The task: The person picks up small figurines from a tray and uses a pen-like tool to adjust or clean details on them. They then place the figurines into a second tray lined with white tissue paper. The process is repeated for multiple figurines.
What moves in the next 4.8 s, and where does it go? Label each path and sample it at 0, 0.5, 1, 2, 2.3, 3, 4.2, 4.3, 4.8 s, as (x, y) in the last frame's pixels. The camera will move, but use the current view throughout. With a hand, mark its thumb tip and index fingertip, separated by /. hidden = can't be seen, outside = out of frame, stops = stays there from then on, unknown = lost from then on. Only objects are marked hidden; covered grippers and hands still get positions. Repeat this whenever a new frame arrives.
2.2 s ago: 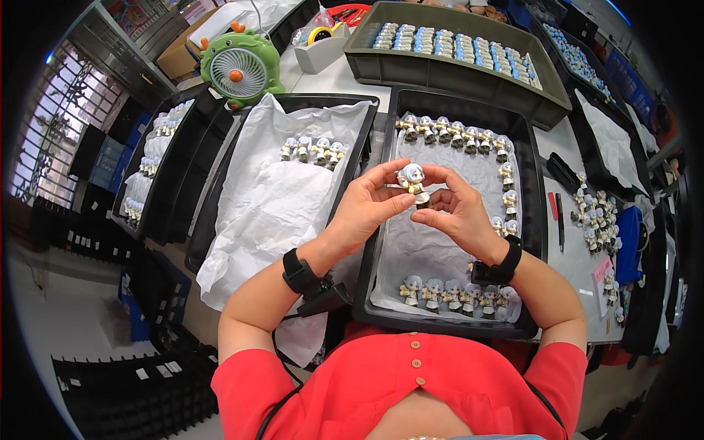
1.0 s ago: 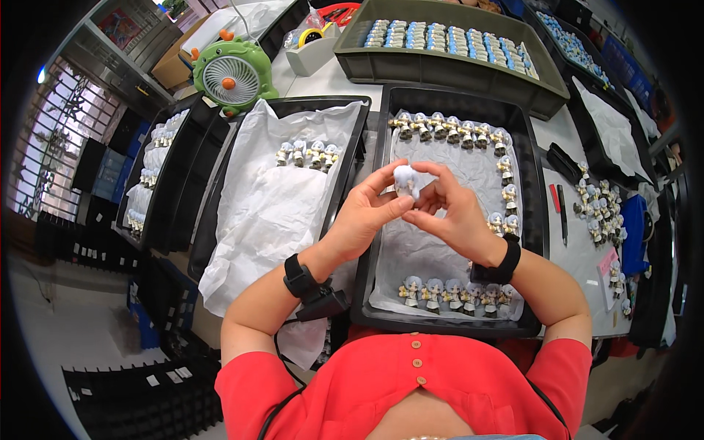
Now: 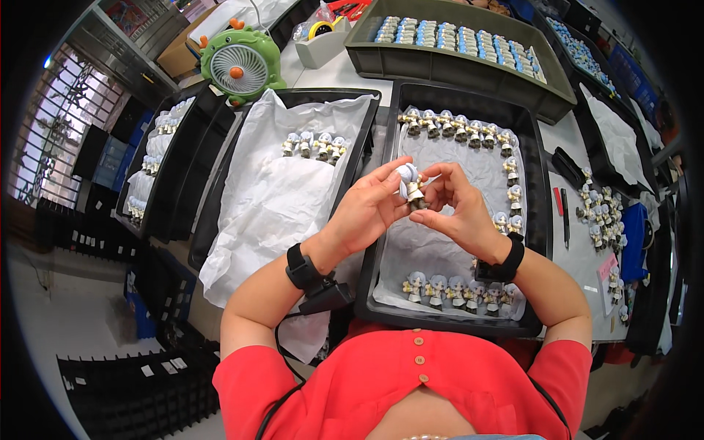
white-haired figurine: (411, 186) (408, 181) (403, 178) (279, 139) (279, 140) (278, 143) hidden hidden hidden
left hand: (394, 172)/(412, 159) (390, 167)/(406, 154) (401, 180)/(401, 150) (279, 140)/(279, 128) (279, 140)/(276, 129) (356, 160)/(350, 137) (306, 142)/(298, 136) (301, 142)/(293, 135) (300, 149)/(294, 138)
right hand: (415, 216)/(426, 177) (421, 204)/(427, 177) (425, 199)/(420, 181) (435, 190)/(432, 175) (450, 167)/(447, 157) (456, 166)/(454, 160) (444, 173)/(443, 168) (445, 172)/(444, 167) unknown

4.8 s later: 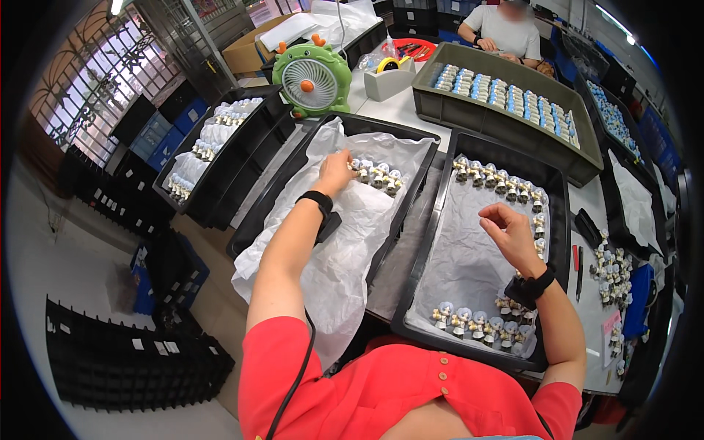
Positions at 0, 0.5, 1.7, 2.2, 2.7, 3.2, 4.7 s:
white-haired figurine: (540, 247) (540, 247) (540, 247) (540, 247) (539, 246) (478, 218) (454, 228)
left hand: (353, 173)/(349, 161) (338, 159)/(332, 151) (333, 155)/(334, 146) (335, 162)/(334, 148) (350, 148)/(348, 131) (461, 228)/(464, 190) (453, 239)/(450, 208)

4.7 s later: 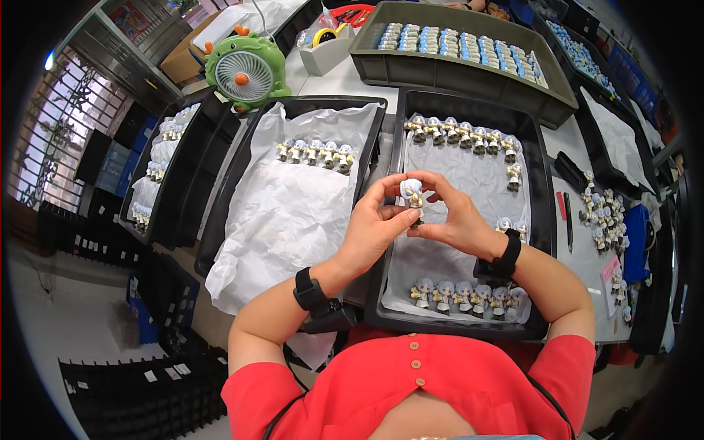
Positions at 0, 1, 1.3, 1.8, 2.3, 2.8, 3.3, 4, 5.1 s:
white-haired figurine: (414, 200) (417, 191) (414, 195) (414, 199) (410, 215) (412, 205) (409, 197) (392, 199) (273, 149)
left hand: (415, 212)/(407, 177) (415, 205)/(409, 167) (401, 193)/(398, 163) (401, 195)/(404, 176) (405, 196)/(427, 183) (397, 186)/(427, 185) (402, 195)/(417, 178) (392, 192)/(395, 180) (274, 141)/(272, 141)
right hand: (412, 235)/(411, 176) (417, 220)/(415, 163) (419, 224)/(418, 168) (420, 224)/(421, 175) (413, 243)/(411, 187) (416, 241)/(412, 177) (419, 231)/(417, 167) (425, 210)/(420, 184) (421, 223)/(417, 205)

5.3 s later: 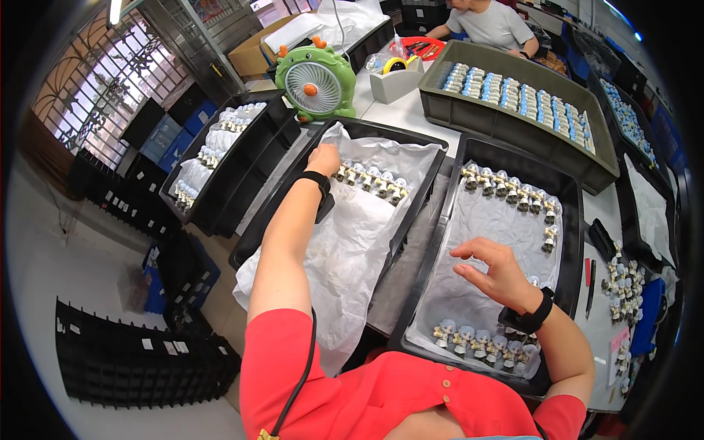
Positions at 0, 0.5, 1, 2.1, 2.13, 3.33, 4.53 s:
white-haired figurine: (550, 238) (550, 238) (550, 238) (550, 238) (550, 238) (467, 247) (453, 252)
white tissue paper sheet: (333, 227) (333, 227) (334, 224) (334, 243) (331, 243) (331, 236) (331, 236)
left hand: (330, 159)/(331, 156) (330, 158)/(331, 157) (346, 155)/(348, 147) (340, 272)/(343, 232) (339, 270)/(342, 231) (462, 261)/(458, 223) (457, 258)/(451, 222)
right hand: (459, 270)/(457, 255) (458, 274)/(455, 258) (458, 275)/(455, 259) (458, 271)/(456, 256) (459, 268)/(457, 253) (467, 252)/(470, 205) (447, 284)/(473, 215)

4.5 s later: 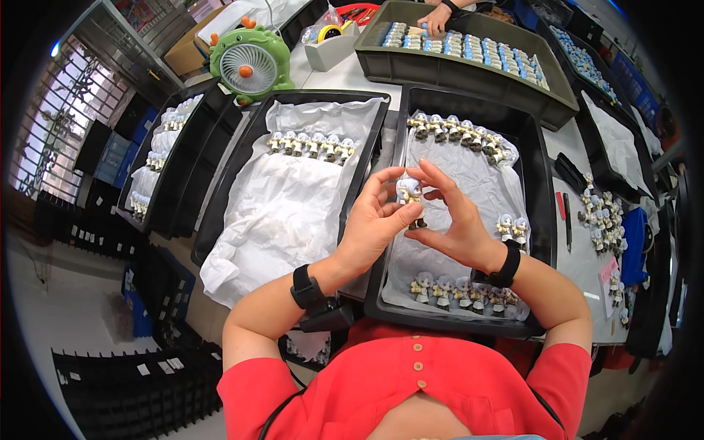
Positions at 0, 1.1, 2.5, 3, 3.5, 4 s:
white-haired figurine: (411, 200) (413, 204) (408, 200) (314, 151) (330, 205) (330, 218)
white tissue paper sheet: (284, 200) (284, 200) (284, 200) (284, 200) (284, 200) (282, 226)
left hand: (417, 205)/(404, 170) (403, 191)/(416, 180) (387, 177)/(420, 174) (312, 140)/(319, 129) (332, 195)/(338, 189) (343, 210)/(341, 198)
right hand: (412, 235)/(425, 157) (415, 231)/(422, 165) (412, 234)/(419, 163) (424, 212)/(427, 155) (424, 209)/(420, 170) (427, 205)/(419, 181)

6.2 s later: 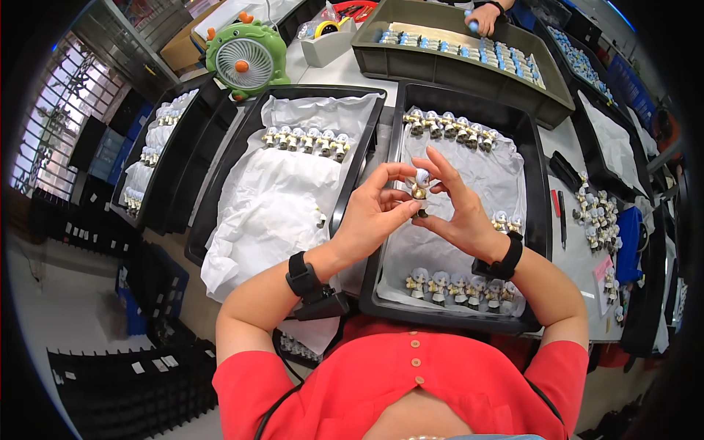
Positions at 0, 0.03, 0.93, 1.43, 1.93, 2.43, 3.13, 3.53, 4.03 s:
white-haired figurine: (420, 191) (420, 191) (415, 188) (415, 187) (417, 188) (420, 187) (413, 206) (413, 201) (411, 196)
left hand: (418, 206)/(412, 172) (418, 207)/(413, 172) (403, 185)/(400, 169) (401, 183)/(399, 170) (394, 179)/(405, 177) (402, 184)/(415, 182) (413, 194)/(434, 183) (402, 177)/(432, 175) (390, 172)/(423, 177)
right hand: (419, 223)/(430, 148) (419, 223)/(430, 148) (417, 222)/(440, 140) (417, 222)/(438, 140) (418, 217)/(439, 141) (424, 214)/(440, 139) (411, 237)/(431, 151) (412, 236)/(426, 153) (418, 226)/(428, 195)

